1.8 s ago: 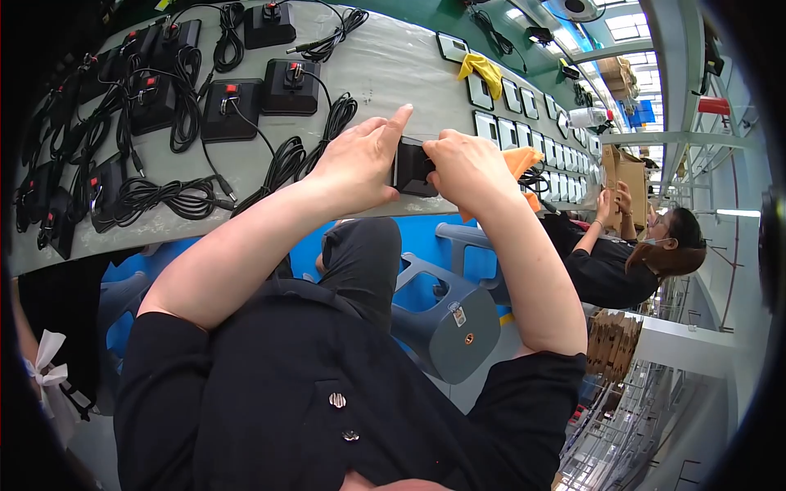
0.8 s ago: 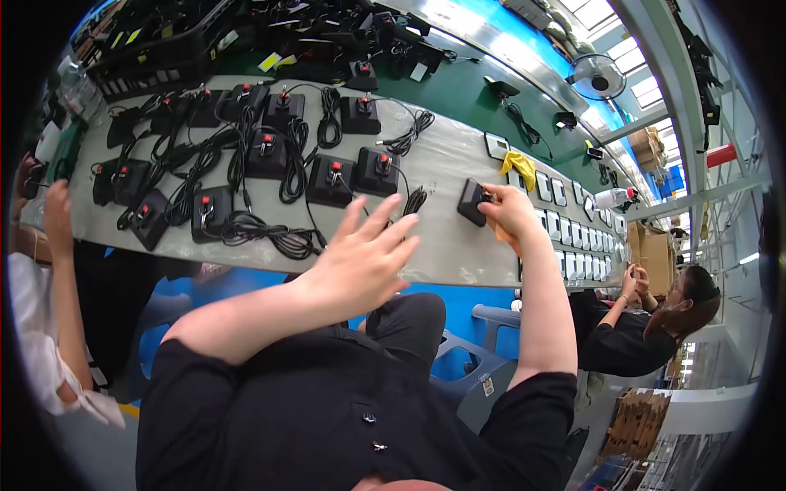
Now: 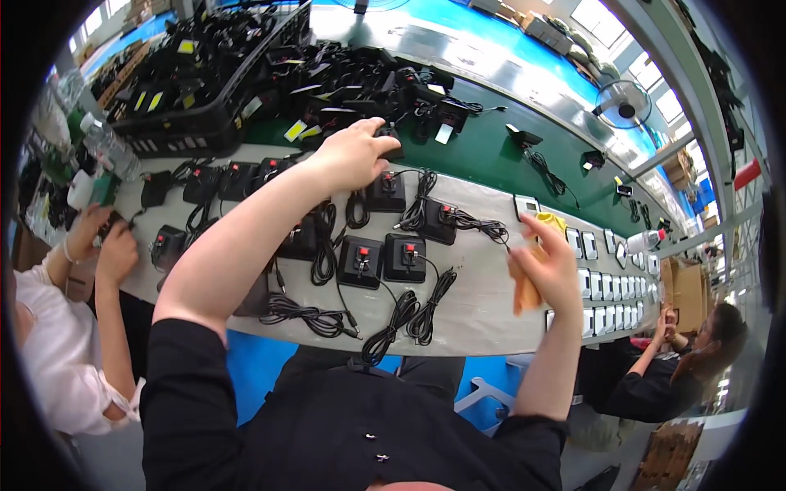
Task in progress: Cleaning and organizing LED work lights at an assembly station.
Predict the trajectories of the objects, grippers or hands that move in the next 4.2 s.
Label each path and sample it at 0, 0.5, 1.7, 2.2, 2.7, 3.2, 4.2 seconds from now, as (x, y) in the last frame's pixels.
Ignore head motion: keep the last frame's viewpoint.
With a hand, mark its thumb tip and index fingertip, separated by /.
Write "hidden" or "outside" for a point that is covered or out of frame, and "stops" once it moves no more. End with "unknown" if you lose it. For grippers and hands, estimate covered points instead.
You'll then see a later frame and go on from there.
orange cleaning cloth: (528, 280) (565, 396) (529, 391) (535, 396) (431, 433) (452, 468) (458, 456)
black LED work light with cable: hidden hidden outside (112, 80) (263, 477) (412, 464) (507, 411)
left hand: (382, 166)/(392, 144) (362, 97)/(358, 83) (117, 5)/outside unknown
right hand: (513, 253)/(522, 217) (570, 379)/(573, 363) (541, 360)/(543, 344) (544, 384)/(547, 368) (377, 418)/(368, 327) (424, 459)/(426, 449) (513, 428)/(477, 399)

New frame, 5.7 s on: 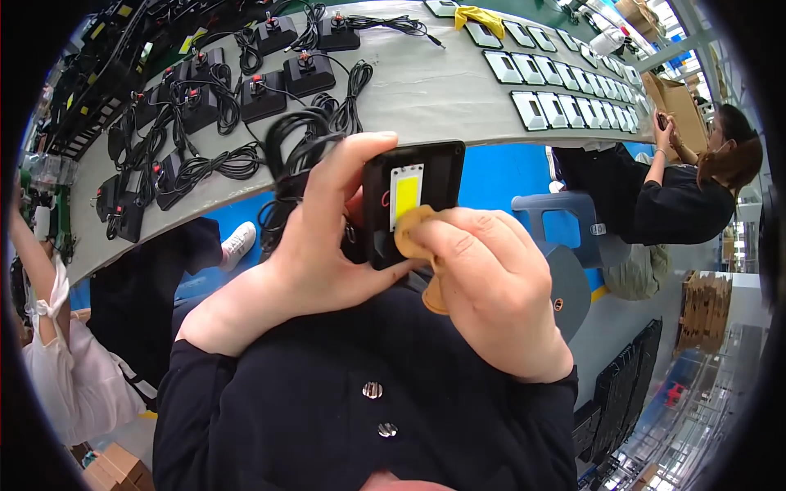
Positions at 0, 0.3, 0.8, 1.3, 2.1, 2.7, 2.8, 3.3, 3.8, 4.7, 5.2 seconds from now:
orange cleaning cloth: (421, 245) (421, 219) (444, 257) (441, 218) (550, 244) (482, 229) (512, 241) (500, 238) (562, 253) (568, 229) (588, 198)
black LED work light with cable: (413, 201) (419, 205) (426, 208) (432, 214) (451, 202) (464, 215) (466, 213) (472, 211) (469, 213) (573, 173) (574, 147)
black LED work light with cable: hidden hidden hidden hidden (400, 293) hidden hidden hidden (414, 295) (484, 176) (505, 152)
silver reflector cover with black rim: (529, 110) (529, 110) (529, 110) (529, 110) (529, 110) (529, 110) (529, 110) (529, 110) (529, 110) (529, 110) (580, 100)
left hand: (416, 264)/(391, 143) (421, 254)/(396, 151) (422, 262)/(403, 144) (428, 252)/(427, 151) (443, 278)/(426, 115) (453, 267)/(461, 156) (455, 272)/(456, 145) (464, 269)/(461, 139) (457, 291)/(450, 131) (518, 160)/(516, 86) (528, 135)/(517, 92)
right hand: (445, 258)/(435, 222) (449, 237)/(429, 211) (462, 258)/(445, 233) (469, 238)/(458, 200) (554, 239)/(569, 223) (494, 268)/(486, 233) (519, 272)/(511, 236) (507, 267)/(495, 230) (561, 270)/(570, 229) (572, 190)/(573, 183) (580, 164)/(590, 152)

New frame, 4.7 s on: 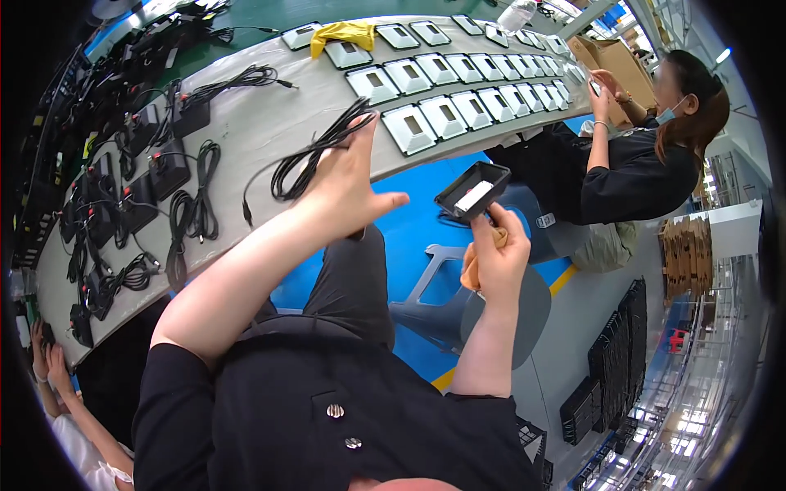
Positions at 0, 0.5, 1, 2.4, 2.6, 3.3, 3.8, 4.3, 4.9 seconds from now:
orange cleaning cloth: (476, 261) (500, 216) (472, 195) (389, 161) (389, 162) (355, 173) (284, 137) (222, 186) (249, 170)
black LED work light with cable: (473, 191) (472, 159) (429, 156) (355, 160) (350, 160) (285, 145) (225, 137) (210, 146) (192, 156)
black LED work light with cable: (355, 231) (393, 184) (349, 208) (328, 223) (323, 226) (153, 314) (127, 362) (119, 355) (137, 295)
black LED work light with cable: (138, 203) (138, 203) (138, 203) (138, 203) (138, 203) (138, 203) (138, 203) (125, 233) (116, 246)
black LED work light with cable: (169, 168) (169, 168) (169, 168) (169, 168) (169, 168) (169, 168) (169, 168) (133, 212) (81, 282)
silver reflector cover with black rim: (409, 129) (420, 129) (375, 149) hidden hidden hidden hidden hidden hidden
left hand: (397, 197)/(374, 111) (416, 157)/(397, 108) (358, 175)/(345, 118) (339, 186)/(326, 148) (335, 186)/(323, 146) (209, 359)/(188, 328) (112, 334)/(88, 312) (105, 324)/(83, 302) (158, 254)/(153, 217)
right hand: (473, 215)/(477, 203) (481, 178)/(496, 157) (444, 168)/(454, 148) (358, 175)/(345, 137) (360, 173)/(344, 135) (302, 154)/(294, 118) (240, 137)/(225, 113) (187, 179)/(175, 157) (203, 163)/(203, 131)

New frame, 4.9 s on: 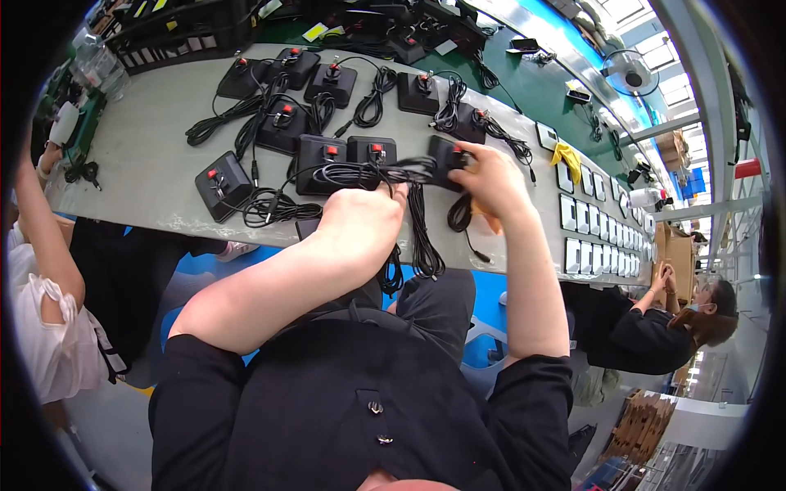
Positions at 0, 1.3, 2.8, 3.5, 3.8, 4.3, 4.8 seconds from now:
orange cleaning cloth: (488, 216) (368, 216) hidden hidden hidden hidden (283, 183)
black LED work light with cable: (464, 123) (464, 123) (363, 97) (305, 92) stops
black LED work light with cable: (448, 162) (320, 137) stops
black LED work light with cable: (309, 230) (294, 250) (283, 200) (259, 209) (259, 207) (211, 201) (224, 110)
black LED work light with cable: (321, 164) (326, 174) hidden hidden hidden hidden (164, 204)
black LED work light with cable: (418, 93) (418, 93) (314, 82) (267, 94) (244, 92) stops
black LED work light with cable: (330, 85) (330, 85) (242, 91) (192, 116) (186, 111) stops
left hand: (381, 218)/(396, 183) (264, 229)/(287, 196) (286, 155)/(289, 120) (242, 162)/(240, 141) (238, 156)/(239, 135) (188, 131)/(196, 101) (163, 158)/(175, 95)
right hand: (454, 177)/(461, 147) (338, 196)/(336, 140) (359, 107)/(372, 75) (306, 100)/(318, 68) (271, 171)/(251, 133) (247, 195)/(230, 178) (255, 95)/(251, 83)

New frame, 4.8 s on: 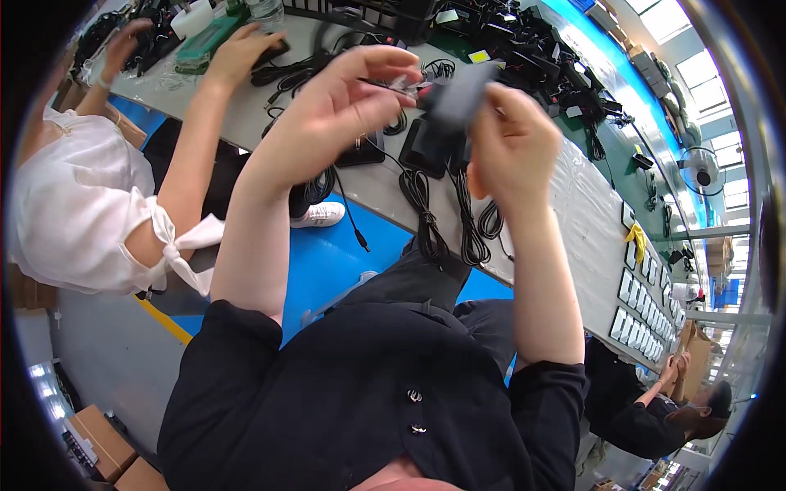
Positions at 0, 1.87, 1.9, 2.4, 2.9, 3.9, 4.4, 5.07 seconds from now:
orange cleaning cloth: (475, 182) (608, 388) (608, 389) (602, 393) (603, 382) (593, 363) (597, 344) (613, 392)
black LED work light with cable: (466, 104) (466, 104) (466, 104) (466, 104) (466, 104) (423, 67) hidden hidden
black LED work light with cable: (457, 101) (648, 403) (648, 404) (640, 409) (639, 389) (633, 364) (608, 302) (618, 340)
black LED work light with cable: (361, 147) (355, 126) (355, 126) (354, 124) (374, 128) (374, 128) hidden hidden
black LED work light with cable: (426, 147) (426, 147) (426, 147) (426, 147) (426, 147) (373, 103) hidden hidden
left hand: (391, 108)/(412, 60) (351, 158)/(375, 99) (353, 161)/(373, 101) (366, 156)/(357, 99) (516, 206)/(530, 159) (444, 119)/(456, 87) (466, 109)/(486, 68) (588, 367)/(648, 304)
right hand: (481, 102)/(477, 90) (640, 395)/(648, 380) (639, 394)/(648, 379) (637, 405)/(640, 385) (637, 384)/(635, 364) (626, 336)/(622, 326) (626, 305)/(624, 303) (623, 373)/(634, 366)

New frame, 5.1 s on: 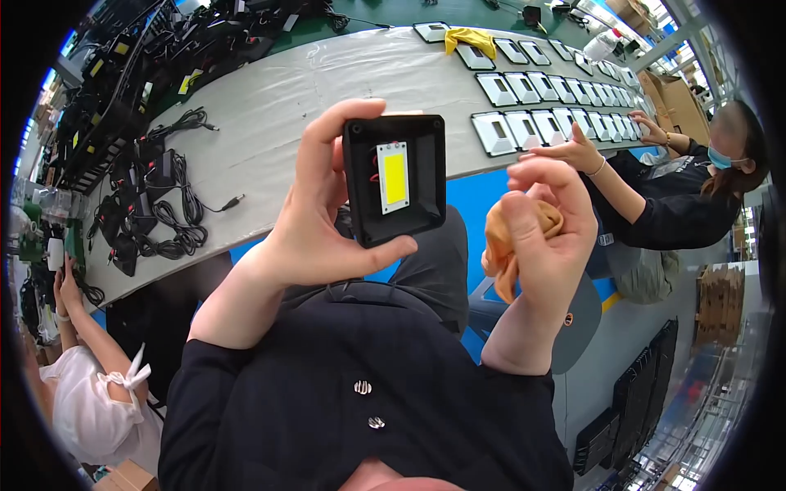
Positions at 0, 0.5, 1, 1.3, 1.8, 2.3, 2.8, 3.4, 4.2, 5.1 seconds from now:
orange cleaning cloth: (510, 239) (447, 252) (387, 289) (400, 251) (398, 269) (340, 186) (343, 223) (358, 184) (468, 302) hidden
black LED work light with cable: (395, 178) (433, 172) (371, 223) (357, 186) (350, 206) (326, 210) (336, 220) (331, 202) (452, 232) (328, 135)
silver reflector cover with black rim: (494, 134) (494, 134) (494, 134) (494, 134) (494, 134) (494, 134) (494, 134) (494, 134) (494, 134) (288, 165)
left hand: (408, 244)/(373, 93) (397, 225)/(391, 137) (338, 230)/(338, 185) (354, 238)/(330, 171) (372, 292)/(311, 135) (368, 277)/(292, 138) (365, 263)/(306, 160) (367, 266)/(279, 125) (440, 287)/(431, 165) (307, 195)/(265, 130)
right hand: (500, 200)/(514, 174) (426, 178)/(442, 146) (362, 217)/(367, 160) (344, 190)/(346, 170) (370, 203)/(365, 138) (350, 224)/(334, 222) (363, 253)/(341, 248) (371, 217)/(360, 203) (453, 259)/(446, 235) (344, 132)/(360, 123)

